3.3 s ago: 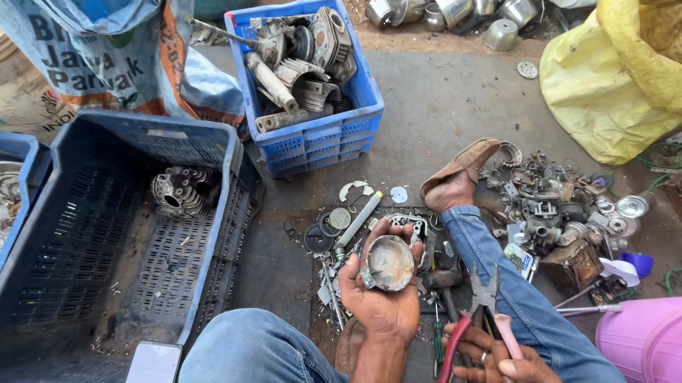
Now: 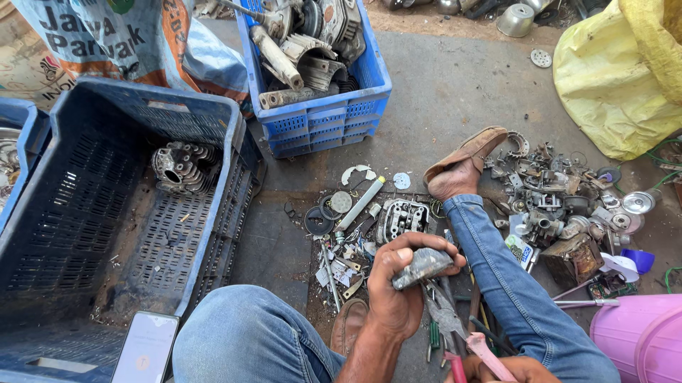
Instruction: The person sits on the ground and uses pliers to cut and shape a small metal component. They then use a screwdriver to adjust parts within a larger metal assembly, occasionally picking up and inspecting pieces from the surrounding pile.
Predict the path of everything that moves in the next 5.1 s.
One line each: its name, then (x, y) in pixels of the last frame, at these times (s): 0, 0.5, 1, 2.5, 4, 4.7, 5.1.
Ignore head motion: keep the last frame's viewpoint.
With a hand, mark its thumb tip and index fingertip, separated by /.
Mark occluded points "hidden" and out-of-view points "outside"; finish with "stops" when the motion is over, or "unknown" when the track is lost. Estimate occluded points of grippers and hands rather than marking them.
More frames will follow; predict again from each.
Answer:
small round metal cap: (422, 267) (433, 276) (448, 289) (427, 283) (430, 270) (419, 272) (430, 272)
pliers with red and pink handles: (453, 333) (453, 340) (456, 344) (448, 326) (445, 328) (464, 305) (465, 301)
left hand: (404, 254)/(442, 247) (418, 267)/(451, 255) (439, 279)/(463, 269) (411, 276)/(442, 261) (425, 252)/(442, 244) (411, 243)/(429, 239) (428, 250)/(442, 257)
right hand: (479, 377)/(455, 377) (470, 376)/(454, 365) outside/(456, 357) (461, 366)/(448, 353) (456, 362)/(456, 342) (490, 341)/(486, 307) (473, 332)/(474, 316)

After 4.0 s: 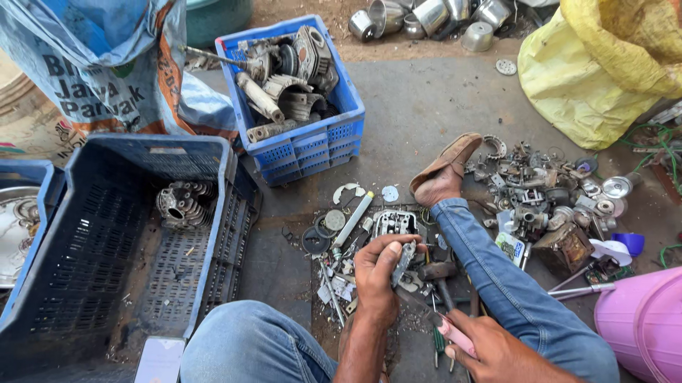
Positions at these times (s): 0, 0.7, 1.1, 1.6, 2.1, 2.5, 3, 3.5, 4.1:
small round metal cap: (404, 263) (397, 267) (407, 266) (395, 262) (400, 260) (408, 258) (414, 238) (396, 253) (408, 259)
pliers with red and pink handles: (435, 320) (445, 294) (448, 292) (444, 282) (449, 275) (454, 275) (451, 288) (445, 286) (464, 269)
left hand: (397, 248)/(413, 239) (387, 242)/(404, 238) (402, 246)/(417, 252) (389, 243)/(405, 248) (388, 245)/(399, 242) (394, 240)/(402, 253) (401, 246)/(408, 217) (390, 234)/(400, 234) (398, 237)/(413, 250)
right hand: (447, 350)/(447, 332) (472, 324)/(466, 294) (457, 319)/(459, 305) (458, 310)/(454, 291) (470, 298)/(463, 271) (478, 289)/(476, 271) (474, 317)/(468, 302) (479, 295)/(478, 277) (488, 279)/(492, 254)

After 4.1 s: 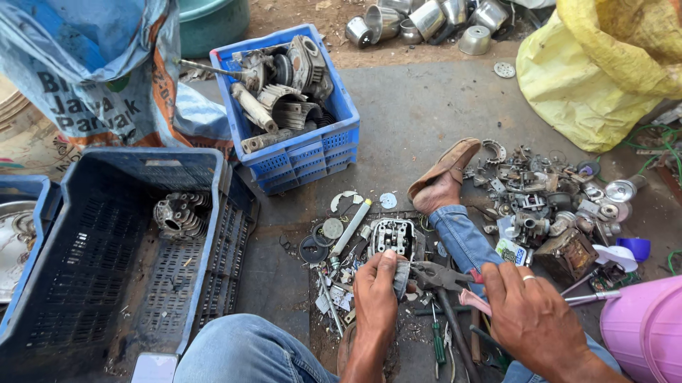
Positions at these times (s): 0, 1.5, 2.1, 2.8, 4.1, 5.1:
small round metal cap: (401, 274) (396, 284) (403, 286) (428, 237) (433, 251) hidden
pliers with red and pink handles: (458, 284) (461, 322) (466, 323) (471, 281) (467, 316) (492, 336)
left hand: (389, 252)/(406, 264) (386, 286)/(414, 259) (395, 289)/(420, 264) (373, 264)/(383, 242) (348, 254)/(377, 237) (426, 357)/(427, 336)
right hand: (483, 295)/(487, 268) (489, 368)/(461, 356) (493, 372)/(477, 371) (488, 298)/(490, 276) (459, 367)/(449, 355) (498, 367)/(469, 347)

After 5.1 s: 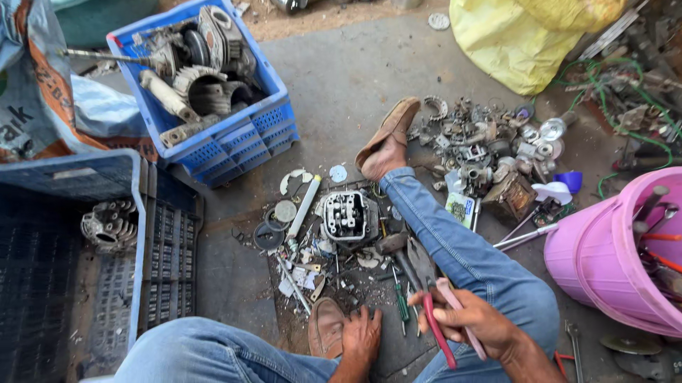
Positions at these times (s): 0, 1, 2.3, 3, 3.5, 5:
small round metal cap: hidden (375, 260) (368, 259) (376, 266) (367, 260) (371, 274)
pliers with red and pink handles: (432, 287) (413, 271) (392, 291) (403, 311) (396, 300) (405, 316)
left hand: (381, 318)/(380, 298) (370, 267)/(373, 236) (350, 254)/(372, 240) (354, 258)/(379, 246) (351, 251)/(374, 241) (363, 259)/(385, 259)
right hand: (437, 315)/(414, 301) (422, 292)/(425, 258) (391, 317)/(387, 312) (399, 335)/(385, 336) (398, 332)/(381, 309) (402, 341)/(389, 335)

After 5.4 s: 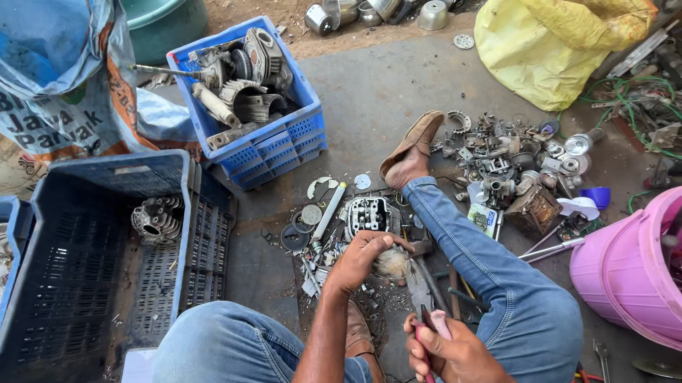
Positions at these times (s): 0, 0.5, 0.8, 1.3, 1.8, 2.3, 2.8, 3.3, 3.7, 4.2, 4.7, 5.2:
small round metal cap: (392, 263) (394, 245) (393, 248) (394, 251) (397, 255) (373, 246) (383, 244) (379, 248) stops
pliers with red and pink handles: (425, 310) (414, 299) (416, 296) (410, 303) (415, 317) (430, 279) (477, 278) (418, 270) (429, 290) (422, 308) (416, 289) (405, 295)
left hand: (390, 240)/(410, 251) (382, 237)/(404, 231) (378, 240)/(406, 228) (373, 243)/(406, 235) (390, 244)/(407, 246) (360, 231)/(372, 236) (373, 233)/(390, 232) (360, 233)/(386, 235) (347, 229)/(374, 223) (349, 220)/(382, 215) (356, 223)/(386, 220) (359, 232)/(385, 221)
right hand: (425, 331)/(410, 331) (413, 328)/(395, 302) (418, 326)/(391, 303) (418, 332)/(385, 313) (408, 338)/(395, 336) (431, 294)/(436, 287) (458, 284)/(456, 263) (436, 280)/(434, 251) (426, 308)/(415, 291) (415, 344)/(404, 330) (415, 322)/(402, 304) (410, 325)/(386, 308)

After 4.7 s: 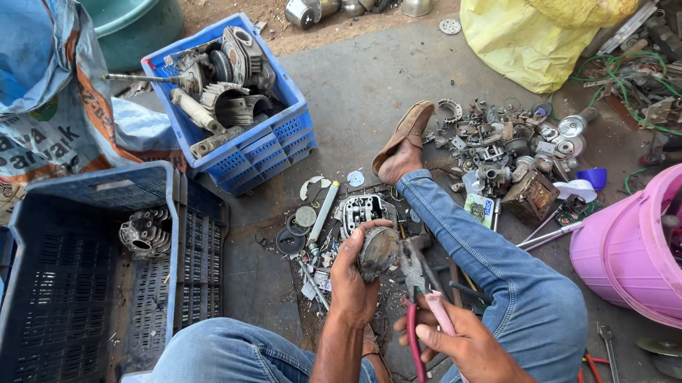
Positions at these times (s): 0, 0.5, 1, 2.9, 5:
smartphone: (134, 379) (134, 379) (134, 379) (134, 379) (280, 284)
left hand: (355, 230)/(386, 224) (358, 240)/(385, 226) (347, 237)/(382, 227) outside (303, 306)/(184, 279)
right hand: (424, 328)/(408, 308) (419, 333)/(392, 314) (426, 340)/(398, 320) unknown

